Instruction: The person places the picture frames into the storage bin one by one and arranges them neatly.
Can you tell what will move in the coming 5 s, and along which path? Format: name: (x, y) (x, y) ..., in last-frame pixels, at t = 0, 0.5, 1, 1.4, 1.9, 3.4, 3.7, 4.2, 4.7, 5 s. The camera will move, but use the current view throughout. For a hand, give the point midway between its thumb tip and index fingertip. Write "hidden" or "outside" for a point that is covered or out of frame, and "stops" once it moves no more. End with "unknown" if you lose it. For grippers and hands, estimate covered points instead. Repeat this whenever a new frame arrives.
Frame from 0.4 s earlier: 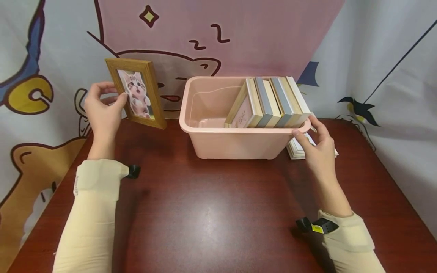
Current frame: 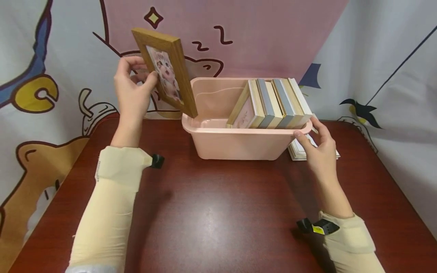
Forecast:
wooden picture frame with kitten photo: (165, 74) (212, 80) (235, 102) (236, 110) (241, 114) (236, 120) stops
left hand: (155, 66) (203, 70) (227, 89) (232, 98) (243, 112) (205, 92) (196, 99) (192, 109) stops
right hand: (310, 123) (309, 123) (309, 124) (310, 123) (309, 124) (309, 124) (310, 124) (310, 123) (311, 123) (331, 117)

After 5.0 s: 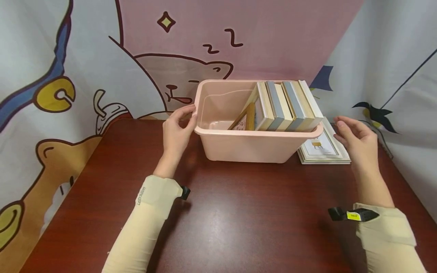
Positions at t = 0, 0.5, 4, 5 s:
white picture frame with plant print: (320, 145) (320, 145) hidden (235, 93)
right hand: (343, 120) (355, 137) unknown

